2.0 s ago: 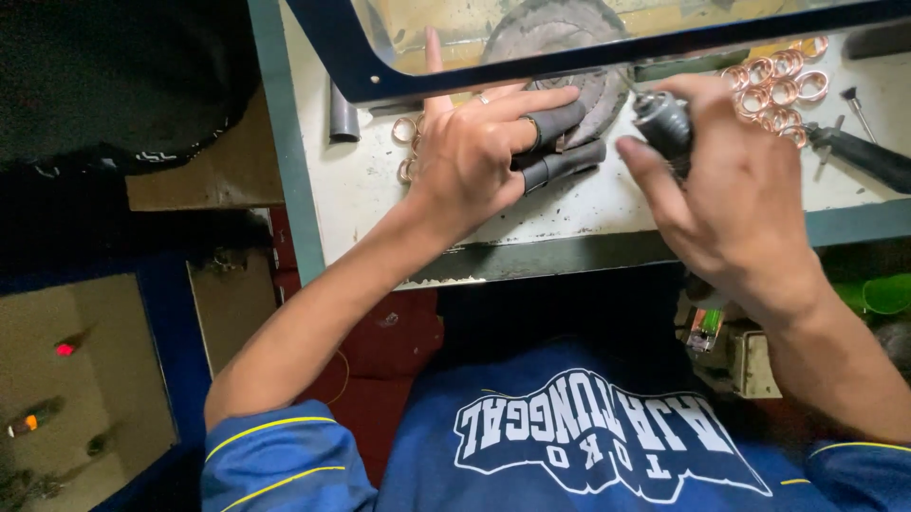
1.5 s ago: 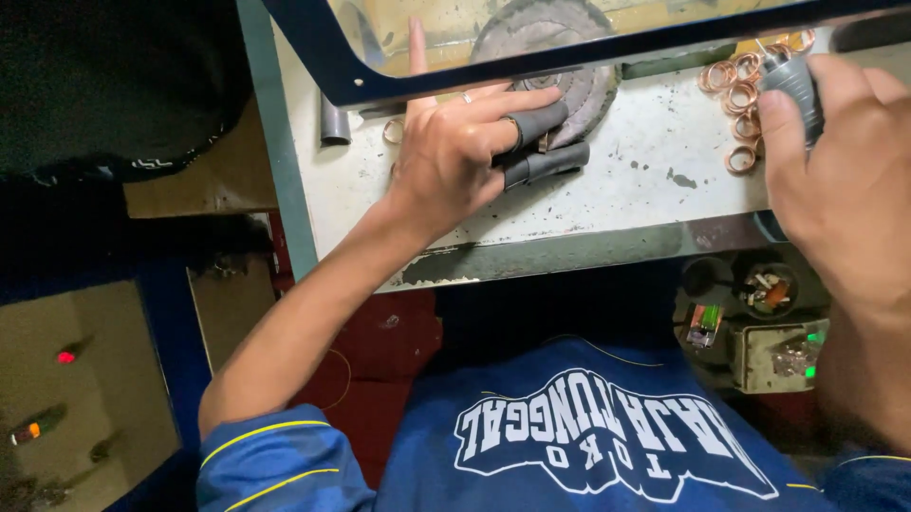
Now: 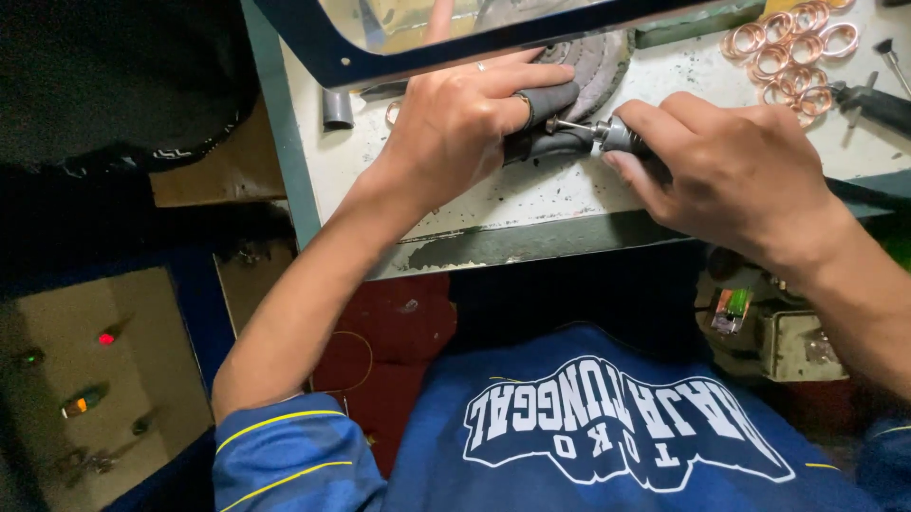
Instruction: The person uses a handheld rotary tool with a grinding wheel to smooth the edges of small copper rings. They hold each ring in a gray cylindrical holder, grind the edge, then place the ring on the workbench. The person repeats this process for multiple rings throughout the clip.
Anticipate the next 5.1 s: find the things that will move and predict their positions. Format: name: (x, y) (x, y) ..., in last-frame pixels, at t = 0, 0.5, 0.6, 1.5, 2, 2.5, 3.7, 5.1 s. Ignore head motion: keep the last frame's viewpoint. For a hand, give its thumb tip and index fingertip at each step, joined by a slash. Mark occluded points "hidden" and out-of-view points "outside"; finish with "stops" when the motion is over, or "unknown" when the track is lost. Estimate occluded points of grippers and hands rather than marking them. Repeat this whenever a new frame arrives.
left hand: (478, 102)/(489, 144) (489, 102)/(486, 143) (487, 103)/(486, 140) (498, 106)/(500, 138) (497, 100)/(494, 138) (504, 100)/(501, 133) (496, 106)/(494, 134) (507, 103)/(507, 126)

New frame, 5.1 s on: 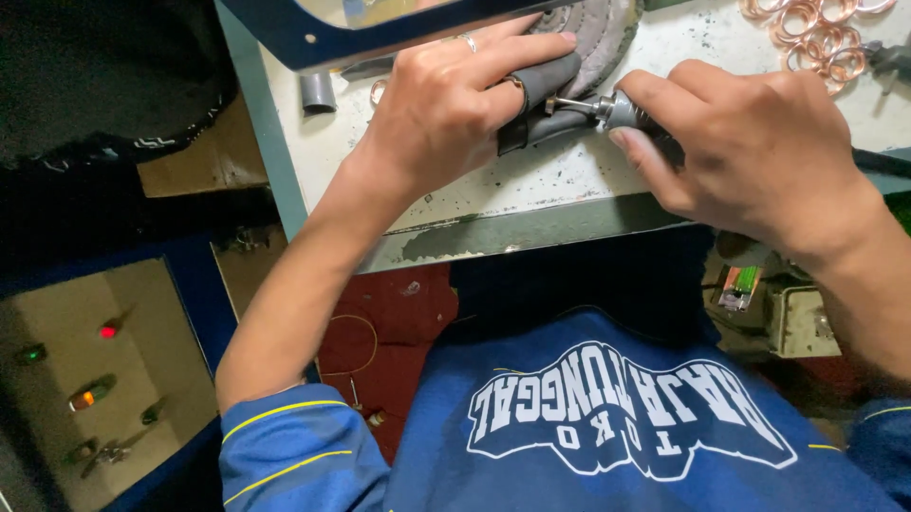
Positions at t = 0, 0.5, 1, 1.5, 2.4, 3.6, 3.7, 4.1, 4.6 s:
handheld rotary tool with grinding wheel: (639, 115) (640, 115) (642, 114) (642, 115) (717, 113) (693, 110) (693, 110) (640, 124) (632, 120)
left hand: (497, 82)/(497, 108) (491, 83)/(487, 113) (492, 82)/(489, 114) (493, 82)/(489, 113) (481, 82)/(481, 119) (548, 105)/(518, 93) (525, 94)/(514, 94) (485, 87)/(485, 116) (485, 83)/(482, 122)
right hand: (626, 136)/(644, 89) (628, 136)/(643, 84) (628, 136)/(644, 86) (630, 137)/(640, 82) (695, 128)/(706, 77) (669, 122)/(683, 69) (668, 123)/(684, 69) (628, 144)/(639, 90) (619, 140)/(640, 90)

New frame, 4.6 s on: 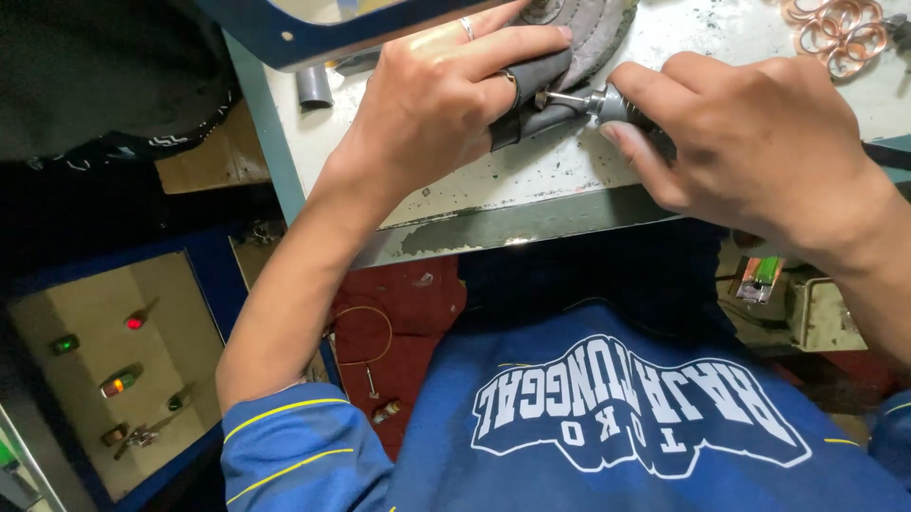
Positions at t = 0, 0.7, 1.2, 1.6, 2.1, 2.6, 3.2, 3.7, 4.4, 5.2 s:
handheld rotary tool with grinding wheel: (631, 110) (639, 108) (649, 113) (738, 94) (858, 76) outside (784, 150) (706, 148) (679, 169) (691, 159)
small copper ring: (541, 100) (542, 98) (548, 98) (549, 95) (479, 106) hidden hidden hidden hidden hidden
left hand: (476, 77)/(474, 117) (477, 79)/(474, 112) (486, 78)/(483, 112) (475, 75)/(472, 113) (495, 98)/(455, 124) (408, 147)/(379, 189) (495, 222)/(501, 182) (548, 206)/(548, 171) (580, 202)/(561, 174) (574, 197)/(557, 176)
right hand: (617, 131)/(638, 78) (623, 132)/(639, 78) (636, 131)/(639, 80) (703, 109)/(702, 80) (811, 97)/(833, 45) (883, 101)/(893, 78) (707, 182)/(738, 116) (618, 197)/(646, 143) (607, 213)/(630, 159) (615, 204)/(646, 153)

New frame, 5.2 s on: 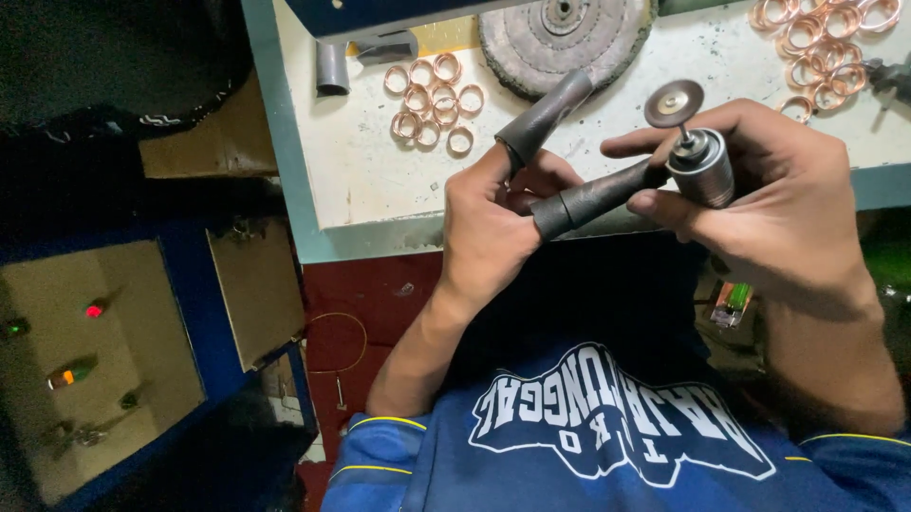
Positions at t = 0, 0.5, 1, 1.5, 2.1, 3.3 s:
handheld rotary tool with grinding wheel: (703, 169) (701, 160) (703, 156) (887, 107) (818, 111) (622, 38)
left hand: (588, 200)/(575, 178) (581, 191)/(567, 157) (574, 178)/(551, 144) (539, 137)/(511, 156) (576, 157)/(528, 129) (519, 94)/(532, 82)
right hand: (628, 208)/(662, 161) (627, 192)/(657, 159) (633, 184)/(656, 145) (816, 100)/(838, 87) (766, 103)/(804, 88) (564, 77)/(593, 65)

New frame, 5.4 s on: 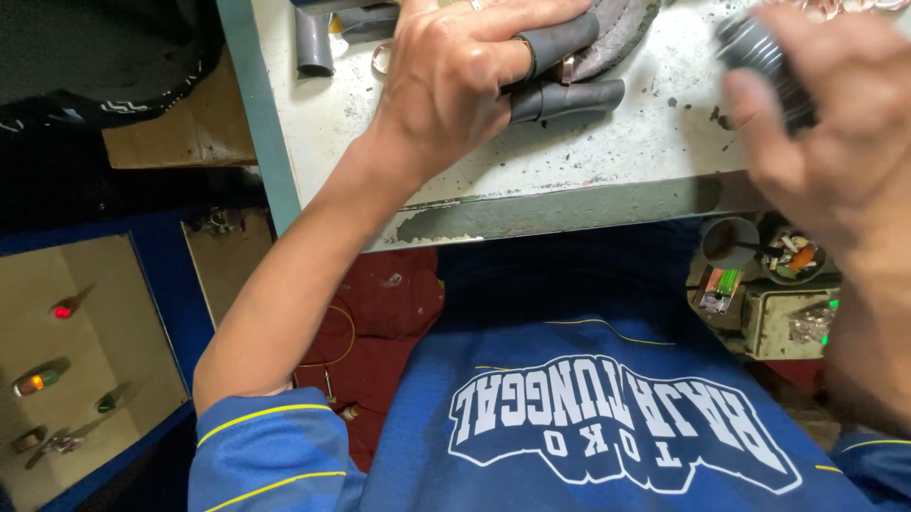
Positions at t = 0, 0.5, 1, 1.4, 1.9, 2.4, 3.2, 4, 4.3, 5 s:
handheld rotary tool with grinding wheel: (764, 64) (659, 93) stops
left hand: (564, 50)/(564, 41) (489, 54)/(530, 61) (492, 51)/(523, 66) (486, 56)/(514, 67) (487, 57)/(504, 74) (512, 50)/(573, 36) (512, 49)/(562, 40) (522, 53)/(532, 58) (523, 53)/(525, 60) (514, 50)/(509, 69)
right hand: (719, 82)/(730, 31) (639, 114)/(657, 56) (636, 110)/(660, 63) (638, 112)/(665, 66) (641, 112)/(660, 62) (641, 110)/(664, 63) (642, 116)/(662, 63) (646, 115)/(662, 66) (648, 112)/(658, 64) (645, 106)/(654, 58)

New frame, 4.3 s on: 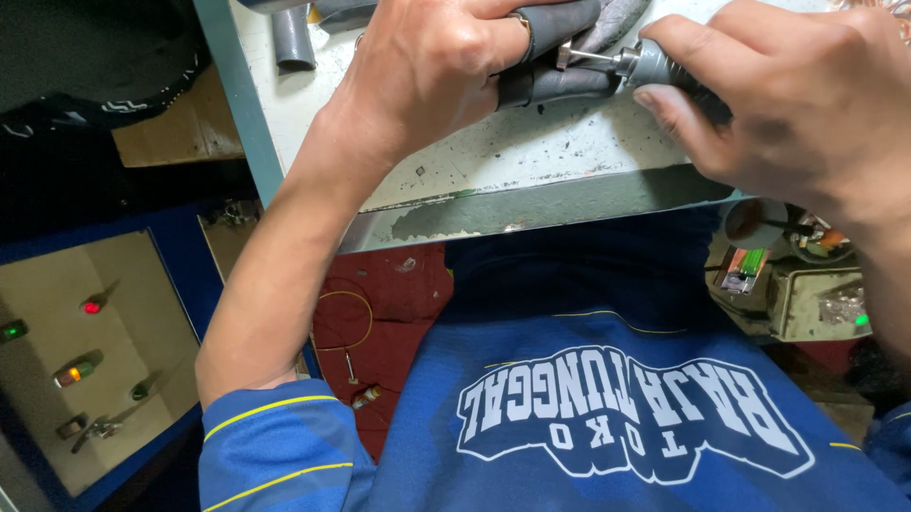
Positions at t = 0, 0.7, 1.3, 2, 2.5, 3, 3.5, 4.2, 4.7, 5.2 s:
handheld rotary tool with grinding wheel: (665, 68) (667, 64) (668, 64) (667, 66) (669, 65) (765, 67) (754, 68) (768, 62) (772, 60) (813, 62)
small copper ring: (562, 55) (564, 53) (564, 52) (564, 54) (563, 53) (563, 55) (460, 75) hidden hidden hidden
left hand: (511, 30)/(513, 38) (501, 28)/(496, 50) (497, 28)/(489, 51) (498, 31)/(495, 49) (499, 28)/(505, 40) (482, 32)/(512, 42) (505, 79)/(474, 34) (415, 120)/(383, 104) (456, 184)/(504, 128) (606, 202)/(589, 149)
right hand: (654, 88)/(664, 33) (650, 82)/(660, 27) (655, 82)/(663, 24) (657, 83)/(666, 26) (655, 85)/(671, 32) (731, 78)/(742, 23) (722, 83)/(734, 25) (729, 73)/(743, 26) (727, 79)/(753, 19) (724, 104)/(789, 29)

